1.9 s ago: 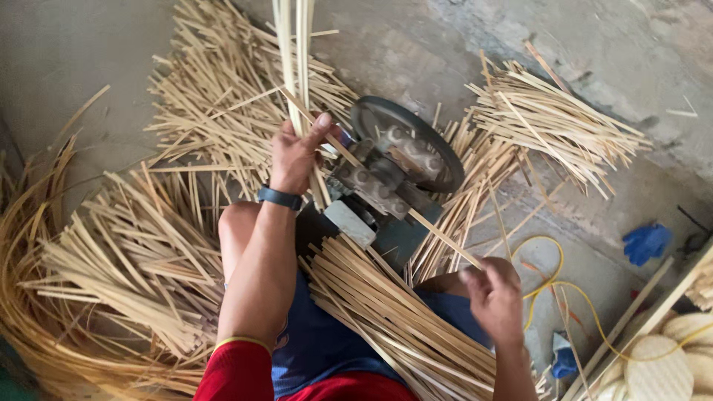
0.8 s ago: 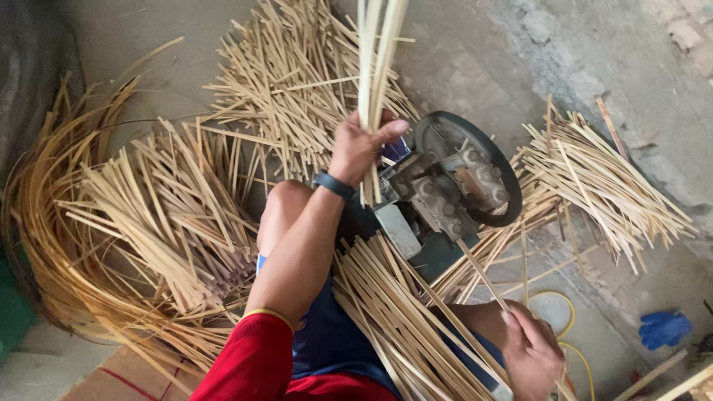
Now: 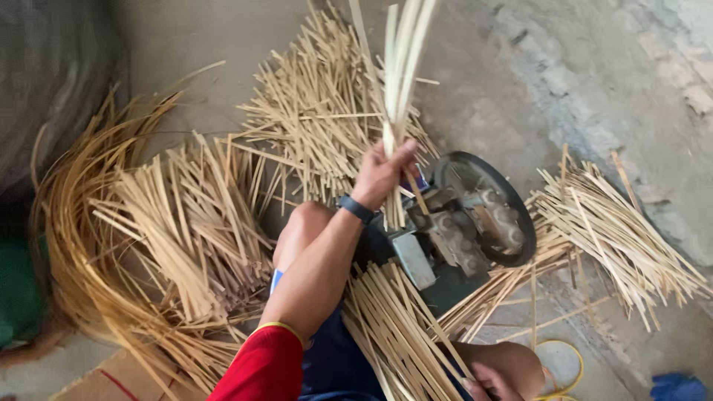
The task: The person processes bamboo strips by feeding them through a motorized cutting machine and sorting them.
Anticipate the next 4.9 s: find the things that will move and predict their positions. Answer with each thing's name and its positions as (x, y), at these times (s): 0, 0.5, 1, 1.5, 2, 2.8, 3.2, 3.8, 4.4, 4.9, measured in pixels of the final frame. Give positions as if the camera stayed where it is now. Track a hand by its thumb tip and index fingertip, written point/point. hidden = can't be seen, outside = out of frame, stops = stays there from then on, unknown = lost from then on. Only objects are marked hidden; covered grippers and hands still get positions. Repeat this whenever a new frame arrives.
bundle of bamboo strips: (397, 111) (379, 114) (407, 126) (406, 104) (395, 98) (402, 103) (372, 97) (383, 111) (365, 138) (433, 105)
thin bamboo strip: hidden (505, 358) (463, 267) (389, 95) hidden hidden hidden hidden hidden hidden
thin bamboo strip: hidden hidden hidden (459, 341) (500, 334) (387, 97) hidden hidden hidden hidden
thin bamboo strip: hidden hidden hidden hidden hidden hidden (494, 358) (449, 258) (364, 164) hidden
thin bamboo strip: hidden hidden hidden hidden hidden hidden hidden hidden (495, 376) (517, 329)
left hand: (413, 141)/(412, 145) (401, 134)/(396, 138) (427, 159)/(419, 152) (416, 146)/(413, 145) (418, 146)/(405, 140) (416, 146)/(415, 145) (395, 127)/(392, 132) (394, 155)/(391, 152) (376, 122)/(382, 119) (429, 160)/(422, 143)
right hand: (466, 365)/(473, 353) (529, 395)/(527, 392) (510, 335)/(514, 335) (473, 361)/(479, 357) (503, 339)/(507, 335) (446, 367)/(447, 362) (511, 391)/(516, 383) (488, 330)/(499, 322) (502, 389)/(505, 385) (526, 353)/(537, 350)

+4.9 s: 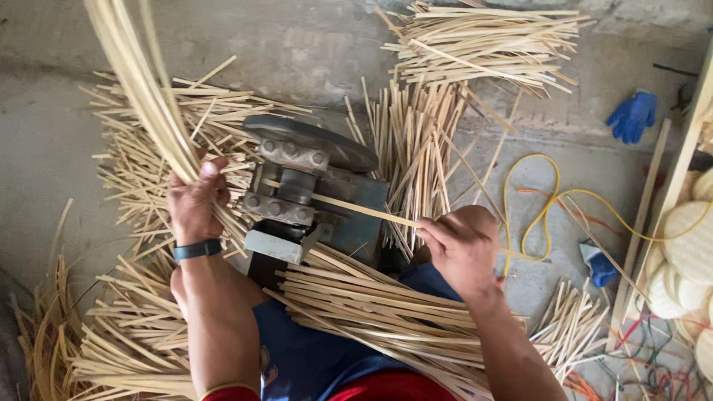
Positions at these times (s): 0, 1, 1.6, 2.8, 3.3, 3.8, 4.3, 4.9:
bundle of bamboo strips: (162, 123) (121, 154) (179, 152) (158, 163) (179, 155) (139, 164) (170, 155) (129, 168)
thin bamboo strip: hidden (406, 277) (344, 209) hidden hidden hidden hidden hidden
thin bamboo strip: hidden hidden hidden (448, 244) (151, 156) hidden hidden hidden
thin bamboo strip: hidden hidden hidden hidden (442, 276) (447, 246) (152, 157) hidden
thin bamboo strip: hidden hidden hidden hidden hidden hidden (404, 290) (446, 255)
left hand: (212, 163)/(200, 153) (158, 158)/(166, 157) (219, 161)/(215, 156) (198, 166)/(193, 163) (207, 160)/(208, 155) (173, 163)/(175, 160) (205, 159)/(203, 154) (161, 163)/(167, 164)
right hand: (422, 232)/(425, 223) (426, 280)/(427, 272) (419, 241)/(419, 225) (438, 246)/(438, 232) (427, 281)/(432, 275) (437, 245)/(440, 232) (412, 302)/(413, 287) (465, 264)/(464, 255)

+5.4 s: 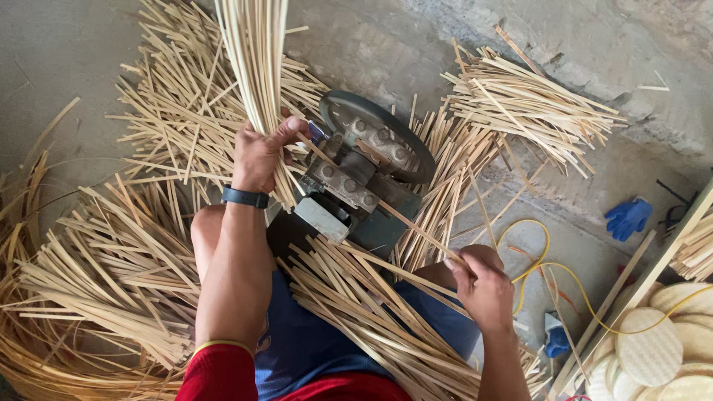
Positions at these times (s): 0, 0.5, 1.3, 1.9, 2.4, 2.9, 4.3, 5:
bundle of bamboo strips: (262, 100) (221, 92) (261, 94) (210, 83) (251, 96) (243, 110) (281, 132) (255, 130)
thin bamboo strip: hidden (469, 283) (310, 150) hidden hidden hidden hidden hidden
thin bamboo strip: hidden hidden (422, 290) (492, 281) (395, 196) (271, 122) hidden hidden
left hand: (296, 119)/(285, 111) (246, 96)/(255, 101) (293, 115)/(286, 109) (242, 98)/(248, 107) (292, 121)/(296, 121) (260, 104)/(265, 106) (303, 120)/(296, 116) (262, 110)/(262, 115)
right hand: (451, 264)/(460, 254) (473, 288)/(475, 279) (432, 292)/(441, 281) (482, 274)/(490, 275) (440, 259)/(444, 259) (437, 288)/(436, 281) (446, 244)/(453, 234) (424, 303)/(424, 297)

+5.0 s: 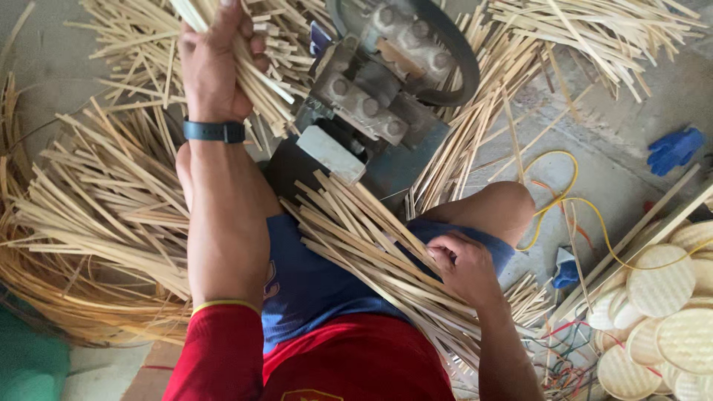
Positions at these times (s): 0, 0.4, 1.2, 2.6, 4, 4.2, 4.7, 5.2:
bundle of bamboo strips: (223, 33) (235, 37) (245, 25) (244, 19) (246, 33) (247, 32) (237, 34) (250, 30)
thin bamboo strip: (418, 247) (416, 248) (369, 108) hidden hidden hidden hidden hidden
thin bamboo strip: hidden hidden hidden (411, 242) (323, 74) (273, 29) hidden hidden
thin bamboo strip: hidden hidden hidden hidden hidden (421, 248) (508, 214) (269, 32)
left hand: (230, 0)/(230, 9) (265, 13)/(265, 13) (281, 20)/(266, 13) (278, 13)/(271, 8) (278, 20)/(280, 21) (273, 14)/(278, 13) (263, 10)/(265, 19) (281, 19)/(281, 12)
right hand: (434, 250)/(434, 244) (423, 255)/(424, 243) (465, 180)/(470, 173) (413, 247)/(419, 240) (433, 215)/(445, 213) (418, 251)/(420, 246) (490, 203)/(492, 193) (408, 258)/(410, 242)

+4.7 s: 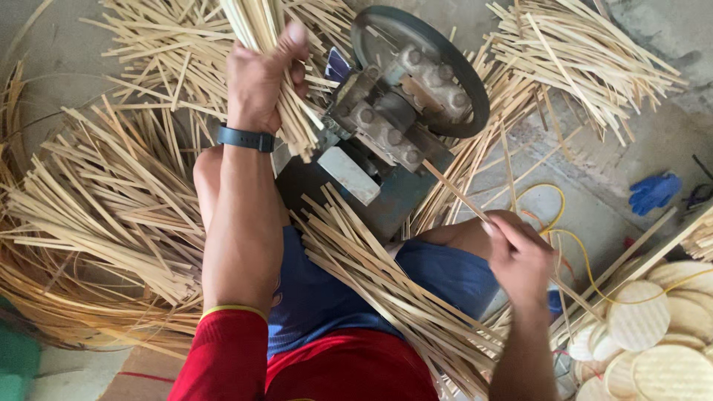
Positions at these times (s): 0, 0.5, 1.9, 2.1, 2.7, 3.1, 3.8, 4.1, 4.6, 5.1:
bundle of bamboo strips: (271, 50) (283, 47) (271, 41) (252, 38) (263, 47) (275, 41) (241, 37) (269, 40) (263, 35) (252, 38)
thin bamboo strip: (507, 236) (300, 51) hidden hidden hidden hidden hidden hidden hidden hidden
thin bamboo strip: hidden hidden hidden (436, 259) (511, 241) (328, 82) hidden hidden hidden hidden
thin bamboo strip: hidden hidden hidden hidden hidden hidden (503, 245) (381, 129) hidden hidden
thin bamboo strip: hidden hidden hidden hidden hidden hidden hidden hidden (445, 258) (498, 235)
left hand: (300, 31)/(297, 39) (314, 40)/(313, 33) (298, 31)/(297, 31) (275, 20)/(278, 30) (306, 42)/(288, 29) (313, 42)/(309, 39) (277, 25)/(269, 23) (314, 48)/(299, 32) (294, 29)/(292, 26) (301, 38)/(278, 22)
right hand: (490, 225)/(493, 215) (408, 273)/(410, 257) (424, 272)/(427, 257) (432, 257)/(437, 251) (478, 219)/(483, 208) (421, 261)/(431, 245) (506, 246)/(504, 246) (475, 213)/(482, 208) (447, 262)/(445, 253) (490, 228)/(492, 219)

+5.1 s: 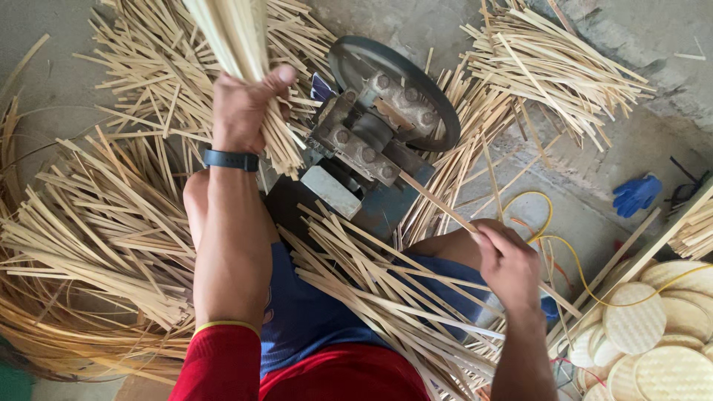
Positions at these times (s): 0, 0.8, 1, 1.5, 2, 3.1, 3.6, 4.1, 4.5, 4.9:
bundle of bamboo strips: (245, 67) (267, 61) (267, 53) (249, 53) (155, 8) (222, 63) (264, 72) (240, 64) (255, 75) (270, 77)
thin bamboo strip: (488, 242) (275, 64) (287, 64) hidden hidden hidden hidden hidden hidden hidden
thin bamboo strip: hidden (471, 290) (461, 278) (497, 256) (481, 237) hidden hidden hidden hidden hidden
thin bamboo strip: hidden hidden hidden hidden hidden (523, 272) (360, 132) hidden hidden hidden
thin bamboo strip: hidden hidden hidden hidden hidden hidden hidden (421, 276) (486, 246) (341, 122)
left hand: (290, 65)/(269, 52) (294, 61)/(294, 59) (291, 45)/(291, 45) (278, 41)/(275, 41) outside (257, 60)/(248, 53) (300, 76)/(296, 70) (260, 51)/(269, 56) (292, 69)/(282, 65) (307, 82)/(304, 74)
right hand: (480, 235)/(482, 226) (443, 288)/(452, 282) (460, 287)/(461, 276) (483, 249)/(487, 236) (461, 227)/(465, 216) (501, 249)/(501, 240) (443, 210)/(449, 207) (419, 278)/(417, 270) (458, 225)/(461, 215) (426, 231)/(438, 214)

